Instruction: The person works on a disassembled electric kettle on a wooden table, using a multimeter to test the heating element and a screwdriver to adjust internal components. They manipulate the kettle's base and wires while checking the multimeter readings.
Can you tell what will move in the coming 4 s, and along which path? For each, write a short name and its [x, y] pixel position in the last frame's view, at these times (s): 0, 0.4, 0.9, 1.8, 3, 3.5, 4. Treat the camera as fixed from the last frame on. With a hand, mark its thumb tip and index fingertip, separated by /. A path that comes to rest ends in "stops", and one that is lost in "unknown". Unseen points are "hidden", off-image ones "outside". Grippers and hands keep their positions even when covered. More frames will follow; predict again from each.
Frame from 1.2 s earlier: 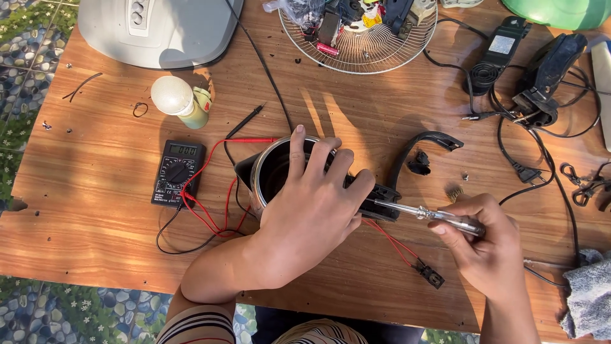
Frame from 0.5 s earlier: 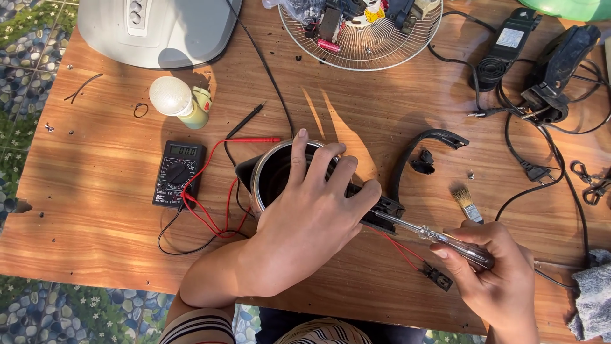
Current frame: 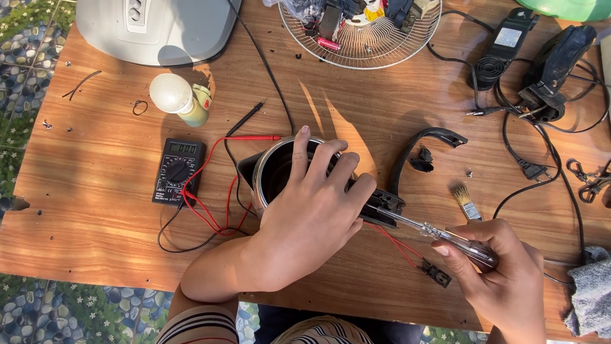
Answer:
steel electric kettle with black handle: [299, 183] [298, 183] [298, 183] [300, 182] [299, 184] [300, 188] [310, 230]
clear-handled screwdriver: [443, 236] [445, 234] [432, 226] [444, 244] [435, 226] [426, 227] hidden
left hand: [354, 215]/[355, 188] [355, 211]/[359, 188] [351, 217]/[360, 188] [352, 216]/[360, 188] [348, 212]/[360, 189] [355, 219]/[361, 188] [366, 244]/[375, 182]
right hand: [440, 248]/[461, 241] [442, 244]/[461, 239] [433, 237]/[448, 231] [443, 258]/[462, 246] [460, 242]/[462, 226] [447, 242]/[453, 242] outside

